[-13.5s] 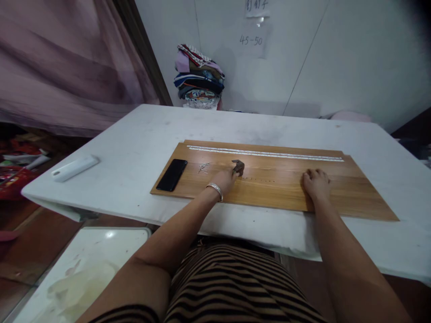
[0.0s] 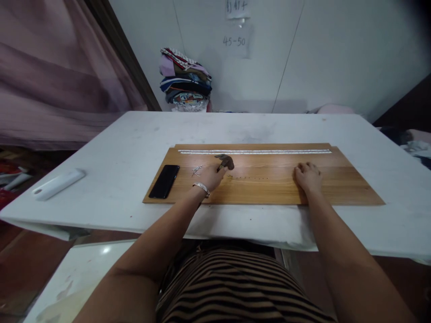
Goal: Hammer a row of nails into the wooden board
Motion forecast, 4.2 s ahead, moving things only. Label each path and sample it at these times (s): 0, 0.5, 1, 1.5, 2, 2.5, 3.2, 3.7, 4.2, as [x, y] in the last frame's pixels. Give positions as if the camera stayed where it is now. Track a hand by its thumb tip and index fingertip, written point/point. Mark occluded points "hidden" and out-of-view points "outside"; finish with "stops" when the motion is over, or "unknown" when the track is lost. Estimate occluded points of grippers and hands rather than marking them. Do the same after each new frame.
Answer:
claw hammer with black grip: [224, 164] [227, 180] [256, 170] [251, 177] stops
left hand: [226, 167]/[225, 174] [241, 141]/[238, 153] unknown
right hand: [298, 168]/[295, 168] [253, 167]/[251, 158] [247, 176]/[249, 173] [246, 185]/[243, 178] [247, 187]/[245, 182] [248, 187]/[247, 182] unknown

